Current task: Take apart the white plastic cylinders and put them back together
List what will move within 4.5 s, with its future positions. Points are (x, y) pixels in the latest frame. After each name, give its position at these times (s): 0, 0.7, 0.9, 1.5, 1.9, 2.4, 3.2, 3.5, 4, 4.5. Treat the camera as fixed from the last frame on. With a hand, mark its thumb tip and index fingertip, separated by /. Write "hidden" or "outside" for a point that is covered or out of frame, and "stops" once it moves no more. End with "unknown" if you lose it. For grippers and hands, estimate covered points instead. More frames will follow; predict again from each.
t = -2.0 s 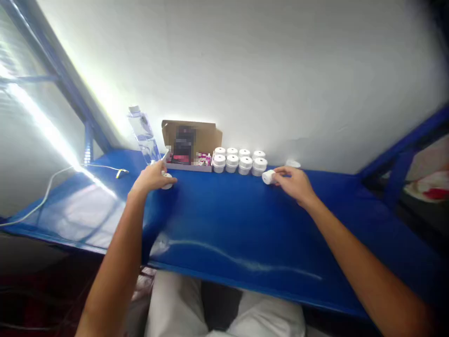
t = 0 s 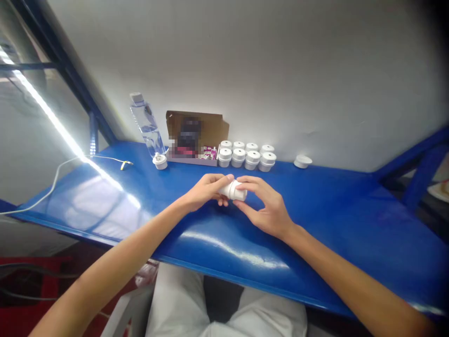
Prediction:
white cylinder body with inner fitting: (227, 189) (230, 185) (231, 185) (230, 188) (254, 188) (279, 160) stops
white cylinder cap: (239, 192) (243, 189) (244, 190) (244, 190) (265, 180) (281, 152) stops
white cylinder body with inner fitting: (160, 162) (160, 162) (160, 162) (160, 162) (160, 162) (170, 164) (183, 166) (229, 188) (230, 187) (227, 190)
white cylinder cap: (302, 162) (302, 162) (302, 162) (302, 162) (302, 162) (302, 162) (290, 170) (244, 179) (243, 191) (239, 192)
left hand: (235, 176)/(233, 189) (237, 187)/(236, 180) (239, 190)/(238, 183) (240, 196)/(239, 183) (230, 193)/(236, 180) (173, 157)/(166, 152) (191, 171)/(186, 161) (233, 200)/(233, 178) (237, 196)/(230, 181) (237, 189)/(231, 187)
right hand: (235, 201)/(237, 188) (238, 198)/(240, 184) (240, 189)/(241, 185) (243, 185)/(239, 186) (257, 181)/(258, 176) (275, 176)/(280, 161) (282, 177)/(289, 164) (242, 188)/(244, 173) (243, 200)/(243, 186) (239, 201)/(237, 188)

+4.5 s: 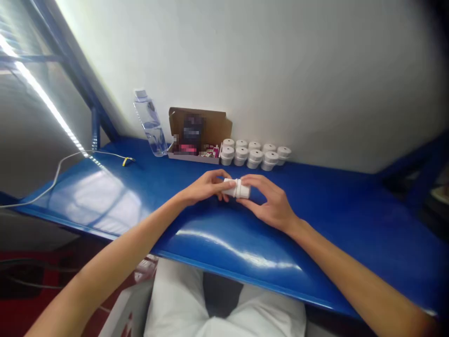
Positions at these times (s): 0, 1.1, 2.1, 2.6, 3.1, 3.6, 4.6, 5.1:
white cylinder body with inner fitting: (230, 187) (232, 187) (236, 192) (286, 175) (282, 167) stops
white cylinder cap: (243, 189) (244, 189) (248, 193) (295, 168) (285, 158) stops
left hand: (239, 187)/(234, 185) (240, 178)/(234, 187) (243, 205)/(236, 188) (236, 203)/(235, 198) (230, 192)/(228, 191) (233, 192)/(228, 177) (234, 202)/(234, 176) (234, 201)/(233, 177)
right hand: (241, 199)/(240, 186) (240, 199)/(243, 186) (248, 183)/(246, 191) (284, 168)/(298, 166) (285, 171)/(288, 172) (261, 183)/(260, 182) (249, 192)/(244, 178) (250, 188)/(248, 175)

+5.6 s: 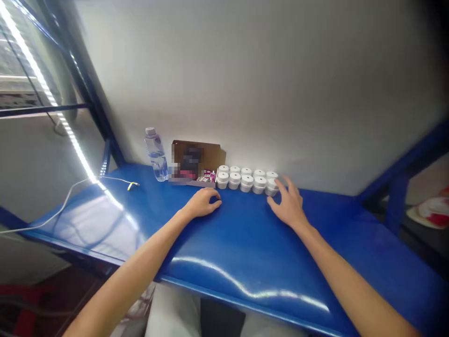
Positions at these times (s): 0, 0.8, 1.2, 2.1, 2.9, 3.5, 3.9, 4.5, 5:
white cylinder body with inner fitting: (271, 191) (261, 208) (240, 211) (227, 196) (214, 196) (209, 192) (195, 186) (184, 184) (166, 181)
white cylinder cap: (273, 183) (269, 200) (250, 210) (250, 202) (284, 191) (284, 187) (283, 184) stops
left hand: (221, 203)/(221, 202) (228, 208)/(228, 205) (245, 223)/(246, 204) (226, 186)/(226, 199) (217, 202)/(216, 193) (212, 198)/(210, 190) (198, 192)/(194, 183) (187, 190)/(183, 179) (171, 186)/(164, 178)
right hand: (270, 197)/(274, 181) (260, 196)/(267, 204) (248, 197)/(243, 209) (251, 207)/(246, 199) (282, 194)/(287, 188) (283, 197)/(280, 191) (282, 197)/(280, 187) (276, 193)/(277, 177) (270, 185)/(275, 181)

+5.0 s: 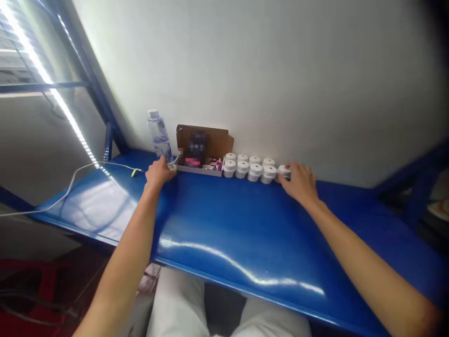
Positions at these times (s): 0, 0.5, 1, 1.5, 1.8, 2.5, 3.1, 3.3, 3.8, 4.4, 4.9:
white cylinder body with inner fitting: (282, 178) (261, 194) (248, 199) (246, 189) (222, 173) (212, 177) (180, 170) stops
white cylinder cap: (284, 170) (273, 189) (257, 198) (257, 190) (290, 181) (299, 181) stops
white cylinder body with inner fitting: (267, 179) (267, 179) (267, 179) (267, 179) (267, 179) (267, 179) (266, 187) (264, 196) (240, 197) (233, 185) (227, 179)
white cylinder cap: (269, 170) (269, 170) (269, 170) (269, 170) (269, 170) (269, 170) (271, 180) (271, 188) (251, 198) (255, 191) (281, 182)
left hand: (175, 173)/(168, 165) (180, 162)/(170, 155) (255, 211)/(254, 193) (248, 189)/(242, 190) (220, 173)/(216, 171) (212, 183)/(210, 176) (184, 174)/(179, 166) (182, 173)/(178, 163) (252, 209)/(250, 195) (231, 174)/(231, 189) (227, 177)/(227, 177)
right hand: (280, 174)/(285, 169) (264, 187)/(270, 190) (255, 184)/(253, 199) (253, 193)/(253, 179) (285, 183)/(294, 177) (290, 184)/(305, 174) (266, 183)/(268, 177) (261, 187)/(267, 184) (248, 189)/(246, 197) (252, 197)/(249, 186) (277, 186)/(279, 184)

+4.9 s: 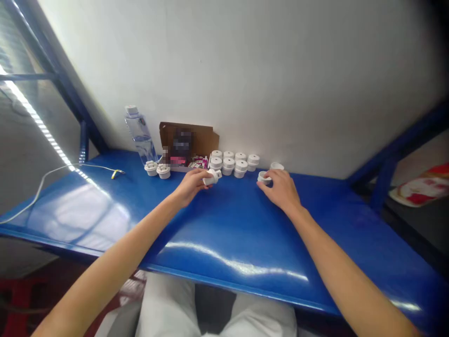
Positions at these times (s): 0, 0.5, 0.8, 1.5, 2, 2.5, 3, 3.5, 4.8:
white cylinder body with inner fitting: (212, 177) (212, 177) (210, 174) (189, 174) (176, 173) stops
white cylinder cap: (265, 178) (263, 171) (265, 166) stops
white cylinder body with inner fitting: (252, 166) (252, 166) (252, 166) (252, 166) (251, 170) (239, 200) (231, 197) (223, 189) (221, 187)
white cylinder cap: (253, 158) (253, 158) (253, 158) (253, 158) (253, 162) (245, 190) (242, 196) (236, 189) (268, 176)
left hand: (212, 175)/(212, 175) (213, 175)/(212, 175) (209, 175)/(209, 174) (194, 178)/(189, 171) (179, 178)/(174, 169) (220, 191)/(217, 183) (236, 207)/(234, 194) (234, 193)/(223, 188) (223, 187)/(215, 184)
right hand: (261, 182)/(263, 179) (257, 185)/(259, 177) (255, 183)/(260, 170) (255, 181)/(258, 168) (249, 173)/(247, 162) (234, 189)/(238, 192) (237, 181)/(237, 193) (234, 197)/(235, 185) (267, 179)/(275, 170)

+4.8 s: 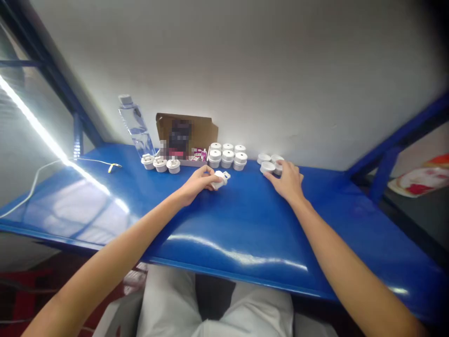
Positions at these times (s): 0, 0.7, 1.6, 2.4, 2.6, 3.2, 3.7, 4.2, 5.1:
white cylinder body with inner fitting: (220, 180) (195, 171) (184, 166) stops
white cylinder body with inner fitting: (239, 166) (239, 166) (226, 186) (214, 172) (210, 172) (206, 174) (207, 175) (201, 168) (199, 169)
white cylinder cap: (241, 157) (241, 157) (233, 182) (237, 172) (244, 172) (249, 169) (251, 157) stops
white plastic cylinder: (240, 149) (240, 149) (240, 149) (240, 149) (240, 149) (240, 149) (240, 149) (240, 149) (229, 194)
left hand: (222, 180)/(213, 177) (202, 177)/(194, 169) (231, 193)/(230, 178) (212, 161)/(214, 177) (211, 166)/(212, 171) (210, 178)/(209, 169) (213, 179)/(210, 171) (204, 174)/(201, 158) (234, 210)/(228, 190)
right hand: (266, 172)/(274, 163) (258, 167)/(249, 171) (231, 170)/(232, 181) (235, 180)/(232, 172) (243, 176)/(246, 170) (242, 177)/(244, 176) (243, 179)/(242, 174) (235, 176)/(233, 162) (225, 182)/(231, 192)

